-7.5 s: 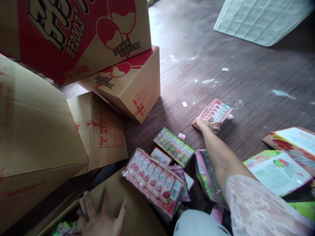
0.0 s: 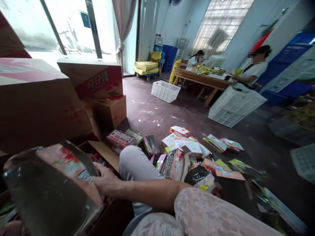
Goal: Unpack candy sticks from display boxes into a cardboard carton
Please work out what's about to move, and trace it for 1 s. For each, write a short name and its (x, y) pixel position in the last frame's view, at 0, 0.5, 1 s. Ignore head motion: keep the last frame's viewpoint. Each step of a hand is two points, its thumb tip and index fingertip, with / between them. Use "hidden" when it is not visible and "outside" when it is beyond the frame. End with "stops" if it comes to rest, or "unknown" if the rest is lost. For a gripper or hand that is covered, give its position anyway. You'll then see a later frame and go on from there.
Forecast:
red-orange candy display box: (54, 187) (196, 150) (195, 143)
right hand: (79, 182)/(83, 166) (206, 150)/(208, 149) (147, 134)/(148, 127)

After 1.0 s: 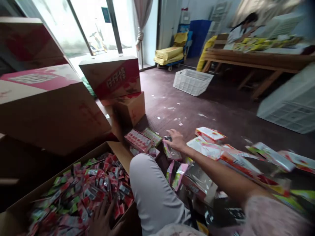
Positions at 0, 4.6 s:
pink candy display box: (139, 141) outside
left hand: (118, 218)/(113, 199) outside
right hand: (166, 140)/(167, 131) (96, 202)/(88, 192)

